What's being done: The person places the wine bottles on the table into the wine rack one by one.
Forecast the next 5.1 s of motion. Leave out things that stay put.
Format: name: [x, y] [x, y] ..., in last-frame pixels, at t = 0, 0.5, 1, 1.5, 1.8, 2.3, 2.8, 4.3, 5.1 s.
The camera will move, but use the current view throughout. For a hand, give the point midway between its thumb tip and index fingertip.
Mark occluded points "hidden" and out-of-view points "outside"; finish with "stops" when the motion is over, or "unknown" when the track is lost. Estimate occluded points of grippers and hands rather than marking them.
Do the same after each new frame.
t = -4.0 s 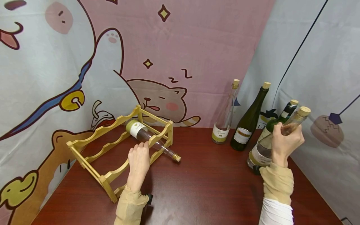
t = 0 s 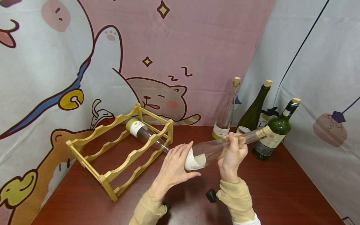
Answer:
clear wine bottle with white and gold label: [213, 151] [210, 151] [207, 151] [204, 147] [199, 145] [196, 146] [196, 148] [196, 155] [196, 157]
left hand: [199, 160] [197, 159] [193, 158] [190, 157] [186, 154] [182, 153] [181, 153] [184, 156] [184, 158]
right hand: [235, 137] [233, 137] [230, 136] [224, 132] [217, 135] [228, 145] [225, 142] [225, 160] [225, 162]

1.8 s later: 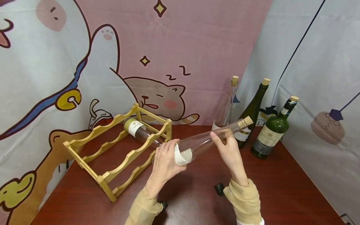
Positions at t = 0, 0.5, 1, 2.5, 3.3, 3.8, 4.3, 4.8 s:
clear wine bottle with white and gold label: [197, 144] [194, 145] [194, 147] [194, 155] [195, 156] [192, 157] [188, 159] [185, 160]
left hand: [184, 154] [181, 153] [180, 153] [183, 156] [183, 158] [184, 159] [171, 150] [144, 147]
right hand: [216, 134] [226, 145] [224, 142] [224, 159] [224, 161] [222, 162] [218, 163] [214, 164]

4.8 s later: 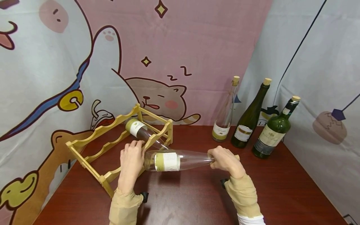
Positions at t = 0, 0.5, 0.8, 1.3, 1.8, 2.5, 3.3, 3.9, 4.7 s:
clear wine bottle with white and gold label: [187, 160] [183, 161] [180, 161] [177, 161] [175, 163] [173, 165] [165, 163] [158, 164] [152, 162]
right hand: [215, 164] [211, 166] [207, 167] [203, 169] [202, 172] [199, 174] [189, 173] [181, 176] [173, 177]

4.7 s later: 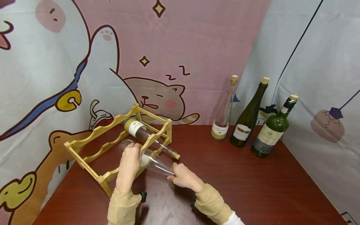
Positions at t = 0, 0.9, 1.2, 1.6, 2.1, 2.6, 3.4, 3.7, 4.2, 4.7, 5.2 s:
clear wine bottle with white and gold label: [151, 162] [142, 156] [138, 154] [137, 152] [135, 151] stops
right hand: [172, 177] [160, 173] [156, 171] [153, 170] [151, 168] [150, 168] [154, 168] [155, 168] [154, 167] stops

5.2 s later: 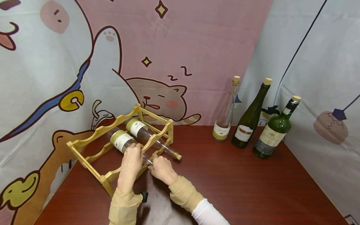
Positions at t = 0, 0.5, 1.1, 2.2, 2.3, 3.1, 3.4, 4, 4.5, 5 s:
right hand: [154, 165] [153, 165] [153, 167] [153, 166] [154, 166] [168, 151] [181, 141] [205, 121] [227, 104] [235, 92]

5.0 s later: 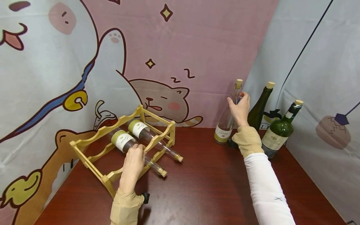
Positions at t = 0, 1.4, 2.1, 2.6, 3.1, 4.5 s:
clear wine bottle with white and gold label: [228, 115] [228, 115] [228, 118] [229, 121] [228, 123] [233, 128]
right hand: [238, 95] [234, 96] [232, 101] [234, 105] [234, 108] [245, 112]

